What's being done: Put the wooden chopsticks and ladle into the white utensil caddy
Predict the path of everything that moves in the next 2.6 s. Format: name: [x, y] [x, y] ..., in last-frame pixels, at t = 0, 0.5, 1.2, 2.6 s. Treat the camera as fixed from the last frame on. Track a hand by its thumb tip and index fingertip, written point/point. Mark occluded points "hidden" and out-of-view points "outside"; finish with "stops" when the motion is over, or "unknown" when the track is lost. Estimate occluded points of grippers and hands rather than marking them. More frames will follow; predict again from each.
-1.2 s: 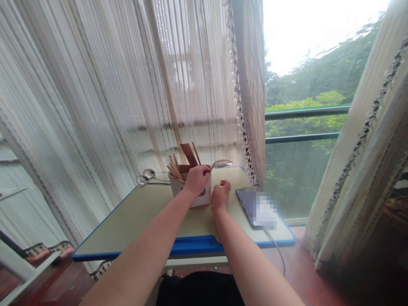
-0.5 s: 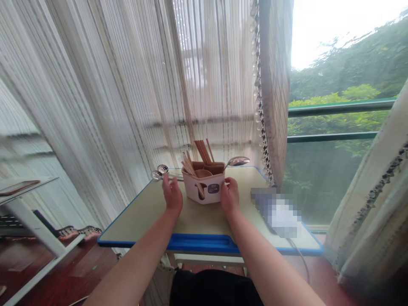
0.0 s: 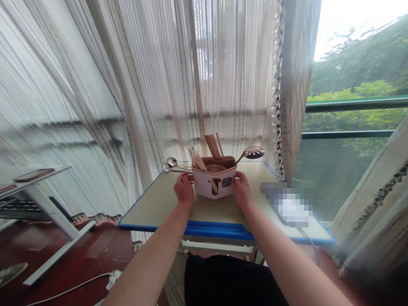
small perforated steel ladle: [174, 170] [174, 170] [174, 170] [164, 177]
left hand: [185, 177]/[189, 173] [183, 179]/[189, 177] [147, 174]/[152, 174] [147, 174]/[149, 171]
right hand: [236, 180]/[233, 174] [240, 183]/[244, 172] [175, 181]/[174, 174] [161, 177]/[167, 178]

